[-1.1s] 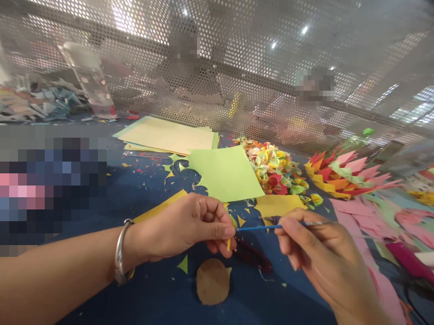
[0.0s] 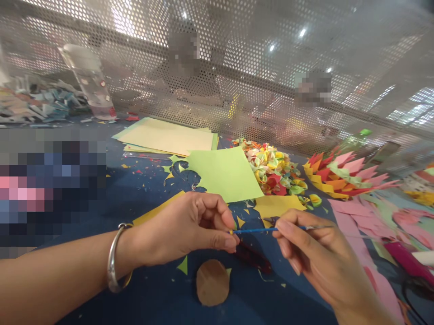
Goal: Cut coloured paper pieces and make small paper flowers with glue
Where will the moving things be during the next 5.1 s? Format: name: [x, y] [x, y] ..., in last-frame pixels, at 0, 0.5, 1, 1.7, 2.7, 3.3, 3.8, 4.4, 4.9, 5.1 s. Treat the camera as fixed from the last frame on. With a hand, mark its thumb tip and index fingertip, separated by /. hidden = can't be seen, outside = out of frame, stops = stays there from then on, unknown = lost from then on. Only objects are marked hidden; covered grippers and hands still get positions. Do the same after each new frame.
thin blue stick: [279, 229] [280, 231] [278, 236] [277, 238] [278, 232] [297, 240] [301, 260] [270, 262] hidden hidden
narrow yellow paper strip: [231, 232] [229, 239] [226, 247] [229, 244] [230, 234] [222, 208] [219, 205] [218, 205] [222, 206] hidden
left hand: [241, 245]/[230, 230] [240, 224]/[231, 223] [239, 241]/[228, 236] [236, 251]/[222, 237] [236, 239]/[226, 233] [230, 213]/[219, 209] [232, 215]/[224, 209] [233, 223]/[226, 209] [230, 219]/[227, 208] [220, 195]/[220, 194]
right hand: [276, 220]/[282, 245] [278, 223]/[280, 247] [273, 227]/[279, 251] [269, 228]/[280, 258] [276, 222]/[284, 246] [278, 235]/[279, 244] [287, 256]/[289, 260] [276, 255]/[277, 256] [242, 219]/[241, 227] [245, 218]/[244, 226]

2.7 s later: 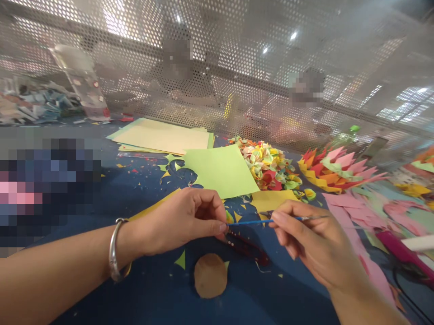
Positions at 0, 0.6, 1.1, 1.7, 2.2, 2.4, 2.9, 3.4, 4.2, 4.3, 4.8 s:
thin blue stick: [273, 221] [291, 230] [296, 249] [266, 253] hidden hidden hidden hidden hidden hidden hidden
narrow yellow paper strip: [226, 226] [218, 202] [215, 199] [214, 198] [218, 200] hidden hidden hidden [230, 212] [230, 212] [225, 206]
left hand: [232, 230]/[222, 226] [226, 206]/[214, 203] [228, 207]/[220, 203] [229, 215]/[221, 203] [226, 211]/[223, 202] [215, 189]/[215, 188] [198, 192]/[199, 193] [202, 191]/[204, 193] [235, 216]/[229, 212] [236, 218]/[229, 214] [238, 219]/[228, 210]
right hand: [270, 212]/[279, 235] [273, 226]/[274, 235] [282, 246]/[285, 251] [272, 246]/[273, 247] [238, 212]/[237, 219] [241, 211]/[240, 218] [244, 213]/[243, 221] [241, 218]/[240, 227] [236, 219]/[233, 218] [236, 219]/[233, 219] [235, 222]/[231, 222]

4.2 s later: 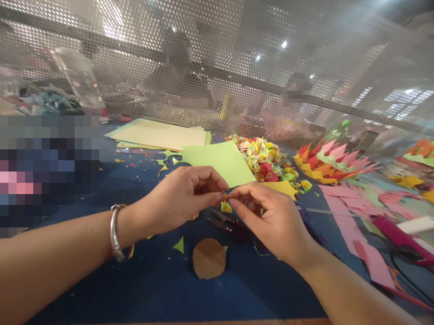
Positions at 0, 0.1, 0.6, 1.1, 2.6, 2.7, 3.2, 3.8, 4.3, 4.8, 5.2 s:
narrow yellow paper strip: [226, 196] [226, 196] [222, 191] [221, 193] [223, 202] [224, 201] [219, 201] [216, 211] [213, 219] stops
dark red thread snips: [236, 229] [236, 229] [236, 229] [236, 229] [236, 229] [236, 229] [236, 229] [238, 232] [256, 244] [261, 244] [261, 244]
small green and yellow paper flower: hidden hidden hidden hidden hidden hidden hidden [214, 199] [218, 198] [229, 197] [239, 198]
left hand: [230, 197]/[225, 196] [231, 199]/[225, 197] [234, 200]/[224, 194] [234, 202]/[226, 194] [222, 200]/[222, 184] [222, 197]/[221, 183] [217, 193]/[218, 183] [211, 204]/[213, 189] [213, 199]/[221, 199] [223, 197]/[224, 201] [225, 199]/[231, 205]
right hand: [232, 201]/[229, 202] [232, 201]/[229, 202] [231, 204]/[227, 205] [232, 203]/[230, 205] [229, 203]/[228, 207] [230, 204]/[227, 206] [229, 204]/[227, 205] [236, 226]/[242, 231] [265, 238]/[269, 247] [254, 216]/[261, 223] [245, 203]/[248, 210]

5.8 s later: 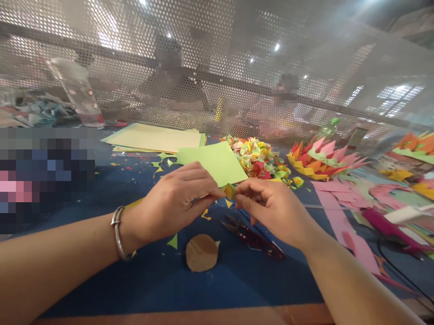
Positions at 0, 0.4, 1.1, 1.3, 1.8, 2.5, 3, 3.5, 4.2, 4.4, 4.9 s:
small green and yellow paper flower: [229, 191] [225, 190] [227, 192] [226, 192] [227, 191] [225, 193] [224, 197] [220, 198] [221, 200] [222, 198] [214, 188]
left hand: [216, 196]/[223, 200] [216, 191]/[216, 183] [217, 196]/[221, 190] [217, 195]/[220, 191] [225, 198]/[219, 195] [221, 195]/[219, 186] [222, 198]/[219, 194] [218, 201]/[216, 199] [210, 203]/[215, 200] [208, 202]/[214, 200] [215, 187]/[209, 186]
right hand: [233, 198]/[235, 203] [233, 197]/[232, 203] [231, 198]/[229, 202] [231, 197]/[229, 202] [231, 198]/[228, 202] [231, 196]/[229, 204] [230, 204]/[228, 206] [228, 204]/[225, 206] [228, 204]/[223, 205] [229, 201]/[223, 203] [223, 195]/[217, 195]

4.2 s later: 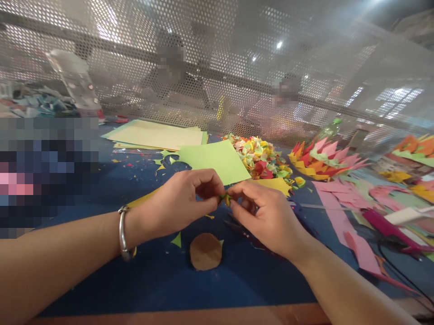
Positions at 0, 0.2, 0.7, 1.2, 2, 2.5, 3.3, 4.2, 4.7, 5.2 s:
small green and yellow paper flower: [226, 199] [227, 197] [220, 187] [216, 197] [226, 189] [225, 185] [223, 187] [223, 189] [221, 189] [220, 193]
left hand: [214, 202]/[220, 199] [213, 201]/[219, 199] [220, 186]/[214, 184] [213, 196]/[213, 191] [206, 179]/[207, 177] [209, 189]/[216, 192] [213, 191]/[217, 191] [218, 196]/[217, 193] [213, 192]/[217, 194] [214, 195]/[214, 198]
right hand: [234, 203]/[228, 204] [234, 201]/[228, 202] [228, 194]/[222, 194] [225, 203]/[214, 192] [229, 193]/[227, 188] [229, 193]/[228, 188] [228, 193]/[226, 189] [227, 196]/[225, 192] [226, 196]/[225, 193] [226, 199]/[222, 197]

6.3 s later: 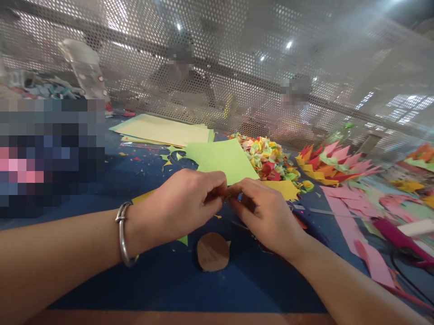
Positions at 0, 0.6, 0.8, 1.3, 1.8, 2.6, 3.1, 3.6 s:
small green and yellow paper flower: [228, 193] [225, 197] [225, 197] [224, 204] [226, 198] [222, 181] [225, 182] [232, 187]
blue glue gun with orange trigger: [307, 221] [307, 221] [307, 221] [307, 221] [307, 221] [305, 220] [330, 214] [311, 208]
left hand: [215, 199]/[218, 204] [212, 202]/[215, 205] [212, 201]/[214, 205] [212, 206]/[214, 213] [212, 198]/[216, 206] [211, 182]/[211, 185] [221, 187]/[213, 188] [223, 192]/[220, 193]
right hand: [233, 199]/[228, 203] [231, 202]/[224, 205] [230, 202]/[223, 204] [231, 208]/[225, 215] [236, 202]/[232, 207] [305, 224]/[308, 224] [334, 214]/[318, 221] [320, 207]/[303, 225]

